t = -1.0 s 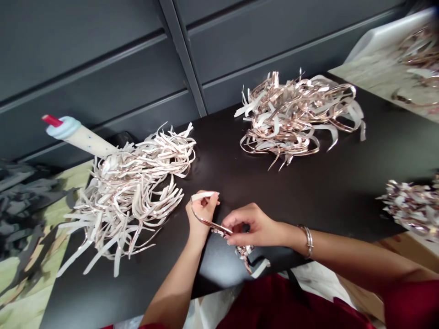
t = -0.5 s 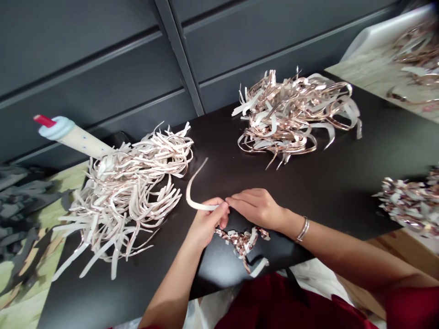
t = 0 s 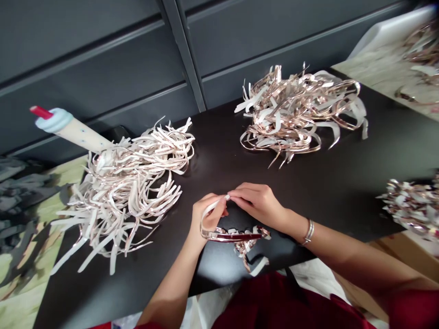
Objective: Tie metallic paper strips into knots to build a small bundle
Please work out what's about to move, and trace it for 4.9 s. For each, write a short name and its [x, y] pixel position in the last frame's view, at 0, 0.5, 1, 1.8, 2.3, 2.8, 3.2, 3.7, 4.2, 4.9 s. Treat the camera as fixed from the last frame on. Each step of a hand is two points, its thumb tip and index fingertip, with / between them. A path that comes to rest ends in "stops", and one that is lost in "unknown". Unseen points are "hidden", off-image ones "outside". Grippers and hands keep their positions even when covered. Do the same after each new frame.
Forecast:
white and rose-gold metallic strip: [204, 230] [223, 242] [219, 238] [218, 241] [211, 189] [226, 186] [227, 174] [221, 182] [213, 191] [217, 193]
left hand: [226, 199]/[229, 212] [231, 204]/[237, 212] [227, 202]/[234, 208] [230, 203]/[233, 216] [235, 204]/[228, 216] [231, 203]/[232, 216] [224, 205]/[227, 213] [233, 211]/[235, 217] [236, 212]/[227, 192] [231, 213]/[224, 195]
right hand: [234, 197]/[227, 198] [233, 198]/[232, 206] [233, 198]/[231, 204] [232, 198]/[233, 200] [229, 203]/[232, 208] [238, 199]/[236, 203] [241, 193]/[229, 198] [232, 199]/[235, 207] [232, 204]/[223, 201] [244, 200]/[224, 195]

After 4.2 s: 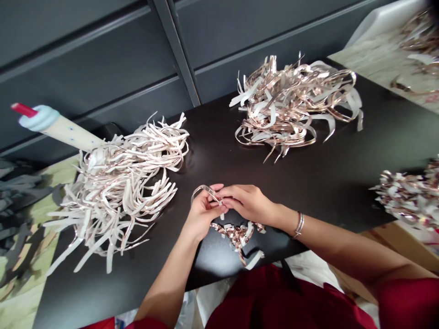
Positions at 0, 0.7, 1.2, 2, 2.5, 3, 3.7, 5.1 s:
white and rose-gold metallic strip: [207, 188] [211, 190] [210, 192] [218, 198] [220, 195] [217, 195] [211, 195] [200, 193]
left hand: [230, 208]/[222, 188] [225, 209]/[219, 192] [224, 203]/[217, 191] [232, 217]/[230, 215] [232, 212]/[229, 191] [234, 209]/[226, 192] [224, 202]/[218, 185] [208, 194]/[209, 195]
right hand: [226, 200]/[217, 198] [238, 196]/[217, 192] [239, 196]/[216, 194] [220, 217]/[227, 206] [225, 204]/[229, 205] [224, 200]/[217, 200] [228, 203]/[213, 198] [248, 195]/[225, 181]

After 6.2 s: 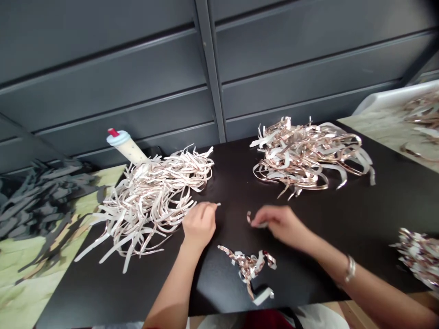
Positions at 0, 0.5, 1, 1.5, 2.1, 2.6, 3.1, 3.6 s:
pile of rose-gold metallic strips: [307, 154] [307, 154] [304, 155] [300, 157] [299, 181] [299, 167] stops
left hand: [211, 210]/[214, 212] [183, 207]/[182, 196] [210, 203]/[209, 195] [223, 208]/[226, 203] [215, 199]/[219, 185] [201, 161]/[197, 152] [216, 175]/[214, 161] [184, 215]/[188, 203]
right hand: [271, 223]/[259, 225] [230, 285]/[217, 254] [274, 144]/[276, 131] [284, 144]/[282, 144] [285, 169]/[285, 157] [323, 215]/[321, 194] [293, 230]/[281, 218] [277, 214]/[273, 218]

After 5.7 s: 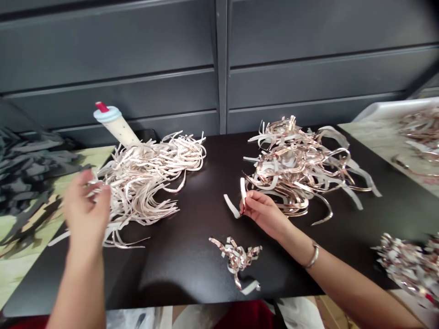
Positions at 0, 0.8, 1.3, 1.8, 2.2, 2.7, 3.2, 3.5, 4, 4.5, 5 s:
white and rose-gold metallic strip: [241, 207] [207, 189] [225, 200] [207, 201] [210, 241] [221, 255] [219, 253] [217, 256] [209, 247] [226, 202] [237, 202]
left hand: [108, 184]/[91, 171] [221, 204]/[220, 211] [225, 207]/[226, 212] [233, 215]/[229, 227] [233, 216]/[235, 225] [235, 221]/[239, 230] [234, 221]/[236, 228] [236, 223]/[238, 230] [234, 219]/[233, 226] [240, 231]/[233, 238] [230, 223]/[229, 232]
right hand: [245, 199]/[247, 202] [235, 215]/[232, 223] [258, 200]/[249, 197] [240, 225]/[231, 225] [240, 216]/[231, 215] [238, 217]/[237, 226] [238, 218]/[234, 222] [240, 219]/[240, 225] [238, 217]/[238, 222] [236, 227]/[238, 230] [248, 214]/[236, 219]

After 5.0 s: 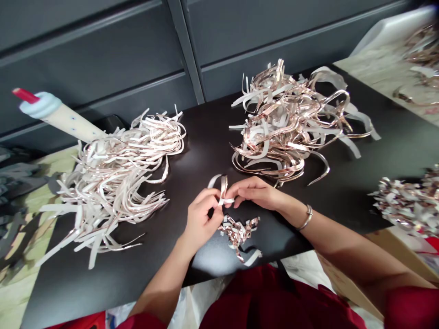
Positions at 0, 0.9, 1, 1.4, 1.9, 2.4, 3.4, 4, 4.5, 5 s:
white and rose-gold metallic strip: [224, 182] [210, 188] [208, 189] [207, 190] [207, 193] [212, 198] [222, 194] [214, 194] [211, 193] [207, 193]
left hand: [220, 205]/[220, 215] [232, 215]/[223, 194] [231, 212]/[221, 192] [225, 207]/[214, 191] [221, 208]/[214, 189] [220, 209]/[220, 200] [223, 203]/[225, 200] [223, 204]/[221, 189] [220, 197]/[221, 189] [214, 194]/[220, 202]
right hand: [237, 193]/[226, 200] [223, 209]/[219, 205] [226, 206]/[218, 206] [228, 206]/[215, 202] [236, 206]/[217, 198] [250, 184]/[255, 186] [228, 194]/[222, 189] [230, 196]/[218, 190] [232, 201]/[213, 191] [241, 199]/[217, 190]

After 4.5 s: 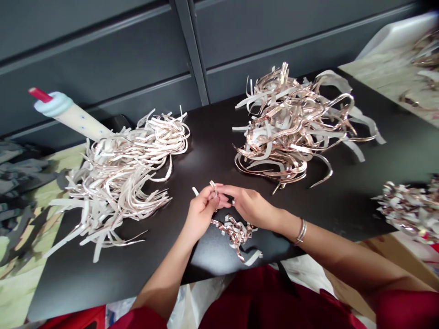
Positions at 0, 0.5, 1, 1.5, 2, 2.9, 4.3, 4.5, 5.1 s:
white and rose-gold metallic strip: [214, 192] [210, 192] [195, 196] hidden hidden hidden hidden hidden hidden
white and rose-gold metallic strip: hidden hidden hidden hidden hidden [193, 185] [204, 193] [197, 217] [217, 234]
left hand: [223, 196]/[223, 188] [217, 193]/[223, 201] [207, 202]/[223, 197] [149, 188]/[153, 175] [180, 183]/[184, 174] [209, 189]/[211, 193] [204, 189]/[207, 184] [220, 197]/[219, 197] [225, 199]/[228, 209]
right hand: [235, 201]/[216, 189] [244, 198]/[220, 188] [251, 189]/[240, 172] [237, 237]/[220, 240] [219, 217]/[211, 203] [223, 196]/[221, 197] [228, 193]/[228, 199] [225, 195]/[228, 203] [227, 198]/[225, 202]

